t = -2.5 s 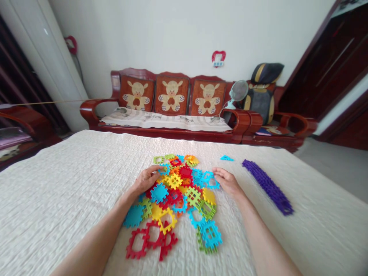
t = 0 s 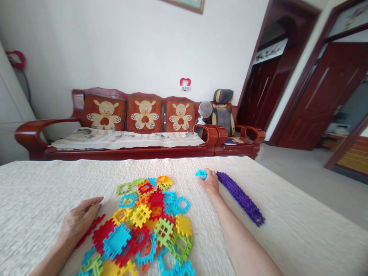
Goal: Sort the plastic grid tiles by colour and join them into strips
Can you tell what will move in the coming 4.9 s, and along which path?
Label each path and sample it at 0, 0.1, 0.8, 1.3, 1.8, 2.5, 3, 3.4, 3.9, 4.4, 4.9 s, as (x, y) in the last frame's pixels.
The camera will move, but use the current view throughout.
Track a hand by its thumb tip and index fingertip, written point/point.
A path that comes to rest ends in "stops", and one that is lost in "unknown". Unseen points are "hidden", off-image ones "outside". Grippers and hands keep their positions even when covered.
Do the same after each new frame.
light blue grid tile: (182, 205) (182, 205) (182, 205) (182, 205) (182, 205) (192, 190) (191, 189) (205, 176) stops
right hand: (201, 178)/(205, 170) (200, 177)/(205, 170) (201, 178)/(205, 170) (201, 177)/(205, 169) (186, 201)/(184, 198) (197, 194)/(191, 190) (192, 192)/(193, 182) (205, 179)/(208, 171) (203, 179)/(207, 172) (203, 179)/(206, 172) (170, 196)/(169, 192)

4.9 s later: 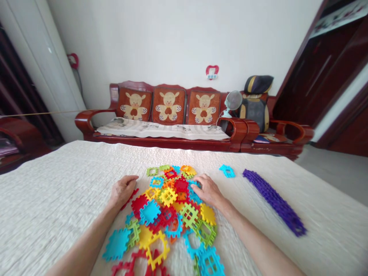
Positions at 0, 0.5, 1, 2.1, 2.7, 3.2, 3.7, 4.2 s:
light blue grid tile: (194, 186) (201, 184) (211, 181) (231, 173) stops
right hand: (194, 185)/(193, 182) (204, 181)/(201, 180) (210, 186)/(214, 178) (230, 176)/(234, 170) (218, 175)/(218, 170) (200, 186)/(201, 187) (203, 183)/(202, 184) (198, 187)/(199, 186)

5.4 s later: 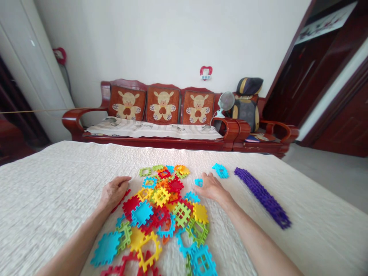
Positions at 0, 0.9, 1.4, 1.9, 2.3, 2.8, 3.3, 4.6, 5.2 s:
light blue grid tile: (199, 182) (222, 172) (222, 171) (221, 172) (222, 173) (220, 172) (225, 175) stops
light blue grid tile: (191, 198) (191, 198) (191, 198) (191, 198) (191, 198) (191, 198) (191, 198) (200, 205) (211, 193)
left hand: (127, 183)/(130, 180) (127, 183)/(129, 180) (126, 182)/(129, 179) (149, 176)/(151, 171) (155, 166)/(156, 166) (123, 185)/(129, 183) (148, 174)/(152, 172) (151, 183)/(156, 180) (152, 183)/(156, 180)
right hand: (197, 186)/(202, 177) (221, 176)/(226, 168) (219, 174)/(225, 167) (219, 174)/(224, 166) (219, 175)/(223, 167) (216, 177)/(218, 167) (210, 189)/(207, 182) (205, 204)/(204, 205) (218, 201)/(213, 185)

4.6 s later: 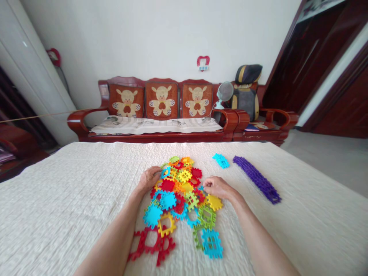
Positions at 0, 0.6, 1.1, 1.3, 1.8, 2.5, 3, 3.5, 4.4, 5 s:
light blue grid tile: (202, 189) (212, 179) (219, 177) (217, 177) (226, 164) (227, 165) (224, 163) stops
light blue grid tile: hidden hidden hidden hidden hidden hidden hidden hidden (196, 187) (216, 174)
right hand: (207, 188)/(206, 190) (218, 185)/(213, 172) (221, 181)/(218, 170) (216, 182)/(220, 171) (227, 169)/(229, 161) (225, 169)/(229, 163) (216, 170)/(214, 166) (203, 189)/(203, 192) (199, 187)/(200, 185) (222, 174)/(217, 170)

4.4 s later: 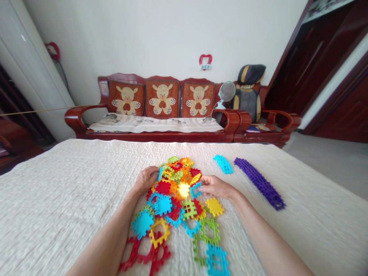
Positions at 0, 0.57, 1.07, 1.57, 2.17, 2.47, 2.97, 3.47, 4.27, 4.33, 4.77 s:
light blue grid tile: (195, 190) (217, 176) (217, 179) (229, 170) (231, 171) (227, 170) (225, 165) (225, 164) (228, 169) (228, 169) (230, 172)
right hand: (199, 190)/(200, 188) (223, 176)/(218, 172) (216, 179)/(217, 172) (227, 175)/(230, 167) (229, 174)/(233, 167) (224, 172)/(231, 164) (221, 168)/(228, 161) (222, 167)/(228, 161) (220, 164)/(225, 157) (220, 163)/(224, 156) (199, 174)/(195, 173)

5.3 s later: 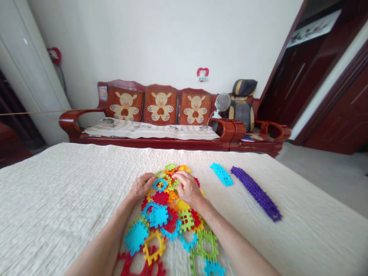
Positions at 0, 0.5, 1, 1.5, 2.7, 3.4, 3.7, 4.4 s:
light blue grid tile: (160, 185) (159, 184) (169, 176) (221, 199) (231, 184) stops
left hand: (155, 178)/(159, 178) (148, 180)/(156, 177) (148, 180)/(155, 177) (150, 180)/(156, 178) (150, 180)/(155, 178) (139, 185)/(144, 181) (127, 181)/(131, 176) unknown
right hand: (182, 185)/(173, 178) (161, 189)/(165, 180) (175, 179)/(173, 175) (225, 205)/(218, 188) (229, 186)/(233, 179) (231, 193)/(234, 182) (217, 209)/(214, 200) (217, 207)/(214, 201)

